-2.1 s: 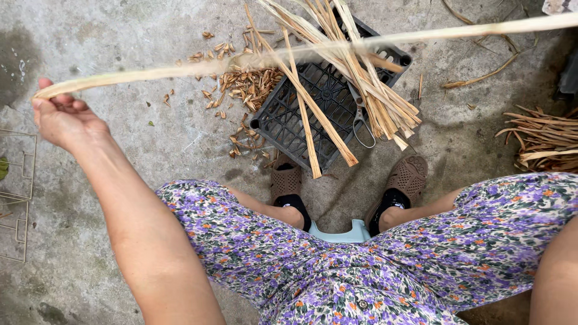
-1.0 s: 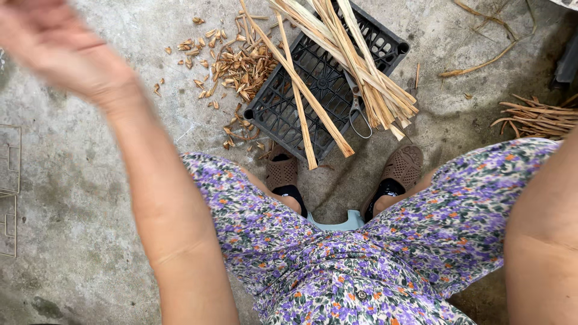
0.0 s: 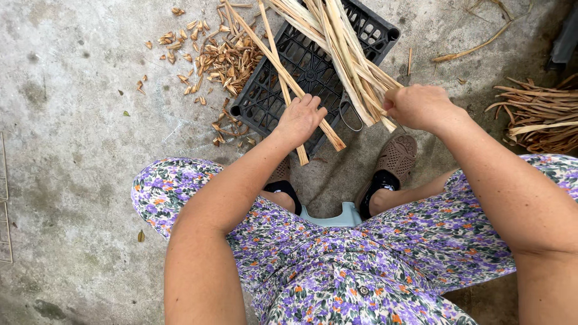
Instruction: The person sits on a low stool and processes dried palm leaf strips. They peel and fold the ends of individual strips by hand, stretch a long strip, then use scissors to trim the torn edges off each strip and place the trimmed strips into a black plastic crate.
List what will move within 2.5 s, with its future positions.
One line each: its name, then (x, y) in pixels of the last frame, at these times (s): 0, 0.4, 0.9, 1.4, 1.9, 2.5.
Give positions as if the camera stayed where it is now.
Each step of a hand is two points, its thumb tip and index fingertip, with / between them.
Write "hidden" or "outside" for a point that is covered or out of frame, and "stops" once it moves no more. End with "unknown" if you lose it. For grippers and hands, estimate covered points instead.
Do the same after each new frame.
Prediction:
dried palm leaf strip: (285, 77) (309, 75) (323, 56) (320, 46) (324, 59) (317, 60)
left hand: (312, 120)/(316, 116) (321, 74)/(320, 74) (311, 69)/(301, 61) (330, 68)/(316, 59) (322, 74)/(312, 71) (318, 69)/(301, 58)
right hand: (388, 111)/(391, 107) (389, 56)/(388, 49) (357, 55)/(361, 38) (337, 61)/(346, 55) (337, 66)/(344, 62) (334, 64)/(334, 62)

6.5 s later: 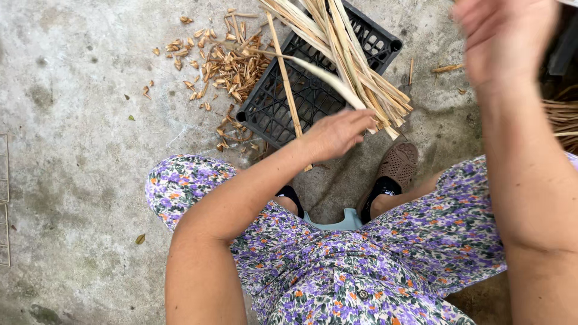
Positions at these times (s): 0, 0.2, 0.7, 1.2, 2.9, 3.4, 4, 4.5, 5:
dried palm leaf strip: (312, 70) (292, 89) (295, 85) (299, 58) (307, 59) stops
dried palm leaf strip: (288, 90) (288, 90) (286, 91) (278, 102) (282, 119) (260, 123) (282, 72) (347, 63) (317, 93)
left hand: (364, 136)/(372, 122) (329, 150)/(337, 140) (299, 136)/(302, 130) (300, 142)/(304, 137) (294, 108)/(286, 91) (273, 120)/(268, 115) (282, 61)/(273, 45) (331, 90)/(325, 68) (331, 94)/(313, 84)
right hand: (472, 0)/(466, 3) (404, 80)/(401, 79) (340, 142)/(326, 127) (338, 124)/(342, 98) (334, 76)/(331, 71) unknown

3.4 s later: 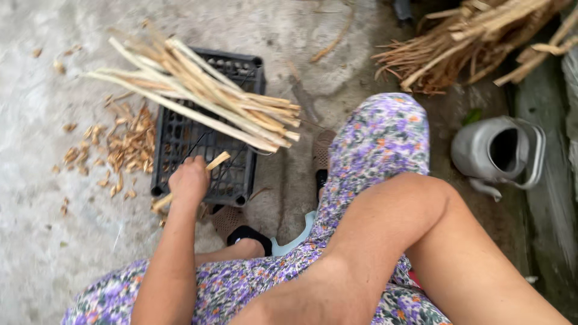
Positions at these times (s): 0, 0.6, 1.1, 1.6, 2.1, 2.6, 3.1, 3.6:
dried palm leaf strip: (191, 181) (149, 144) (153, 134) (123, 184) (128, 191) (129, 190) (130, 182) (160, 142)
left hand: (206, 169)/(200, 167) (148, 133)/(131, 124) (197, 141)/(175, 129) (180, 154)/(148, 160) (180, 162)/(162, 167) (181, 172)/(155, 173) (172, 160)/(155, 158) (110, 156)/(115, 150)

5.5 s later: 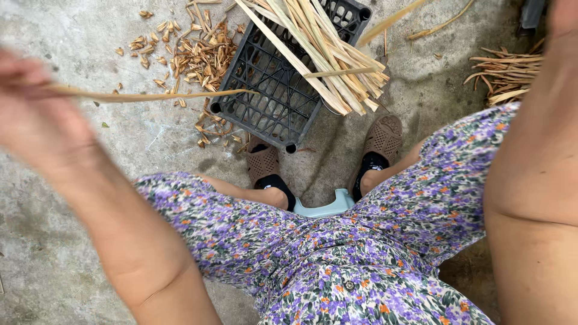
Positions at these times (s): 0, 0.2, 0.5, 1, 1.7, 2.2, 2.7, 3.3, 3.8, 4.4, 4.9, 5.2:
metal scissors: hidden hidden hidden (330, 95) (330, 95) (330, 95) (330, 95) (330, 95) (328, 83) (336, 95) hidden hidden
dried palm leaf strip: (126, 96) (321, 59) (196, 63) (113, 49) (130, 72) (304, 65) hidden hidden hidden hidden hidden hidden
bundle of dried palm leaf strips: (321, 45) (321, 45) (321, 45) (312, 42) (253, 63) (256, 89) (257, 84) (242, 68) (137, 83) (250, 86) (256, 102) (256, 102)
bent tan palm leaf strip: hidden hidden hidden hidden hidden hidden hidden hidden hidden hidden (263, 1) (347, 68)
left hand: (36, 67)/(23, 58) (274, 63)/(255, 17) outside outside (101, 80)/(105, 55) (312, 65)/(309, 62) (298, 106)/(306, 45) (266, 60)/(258, 45) (183, 46)/(160, 21) (267, 78)/(245, 55) (259, 23)/(256, 14) (337, 90)/(331, 77)

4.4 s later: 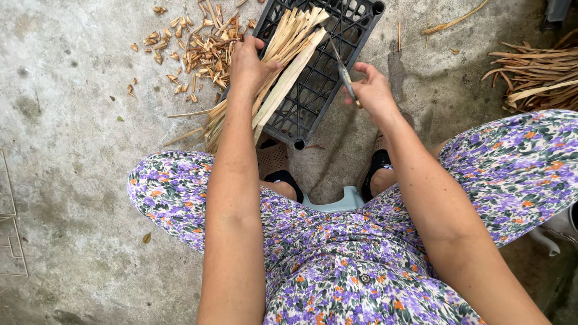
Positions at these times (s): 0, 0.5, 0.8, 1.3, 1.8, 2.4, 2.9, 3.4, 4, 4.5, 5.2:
metal scissors: (345, 77) hidden (506, 21) (554, 22) hidden hidden hidden hidden (399, 143) (398, 132) (447, 106)
bundle of dried palm leaf strips: (266, 77) (283, 90) stops
bent tan palm leaf strip: hidden outside (363, 57) (374, 111) (339, 97) (340, 97) (360, 102) (352, 110) (346, 116) (350, 116) (360, 110)
left hand: (282, 69)/(261, 47) (276, 15)/(274, 7) (347, 75)/(341, 63) (359, 97)/(361, 92) (317, 74)/(315, 65) (325, 76)/(322, 71) (348, 94)/(359, 65) (340, 86)/(340, 74) (333, 77)/(328, 70) (337, 78)/(331, 74) (350, 81)/(341, 62)
right hand: (350, 89)/(357, 65) (360, 72)/(382, 20) (372, 88)/outside (414, 60)/outside (343, 150)/(362, 80) (346, 144)/(361, 85) (357, 123)/(357, 69) (368, 117)/(366, 65) (356, 143)/(348, 83) (357, 147)/(347, 89) (356, 110)/(377, 64)

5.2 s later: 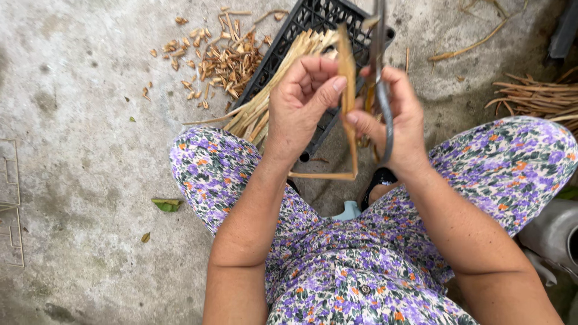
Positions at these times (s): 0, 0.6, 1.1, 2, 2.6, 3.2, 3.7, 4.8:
metal scissors: (377, 77) (492, 65) (446, 72) (441, 55) (415, 69) (369, 97) (359, 102) (384, 80)
bent tan palm leaf strip: (349, 108) (372, 100) (328, 93) (362, 49) stops
wide pale palm leaf strip: hidden (299, 95) (299, 95) (324, 53) (369, 103) (347, 99) (346, 103) (364, 120)
left hand: (343, 83)/(336, 65) (326, 136)/(328, 136) (297, 140)/(281, 134) (306, 88)/(303, 78) (375, 114)/(368, 87) (333, 78)/(332, 77) (333, 76)/(332, 80) (349, 99)/(362, 89)
right hand: (348, 111)/(370, 70) (473, 43)/(503, 25) (433, 57)/(455, 28) (420, 55)/(434, 36) (383, 90)/(412, 47) (346, 136)/(370, 73) (339, 141)/(361, 87) (370, 124)/(360, 84)

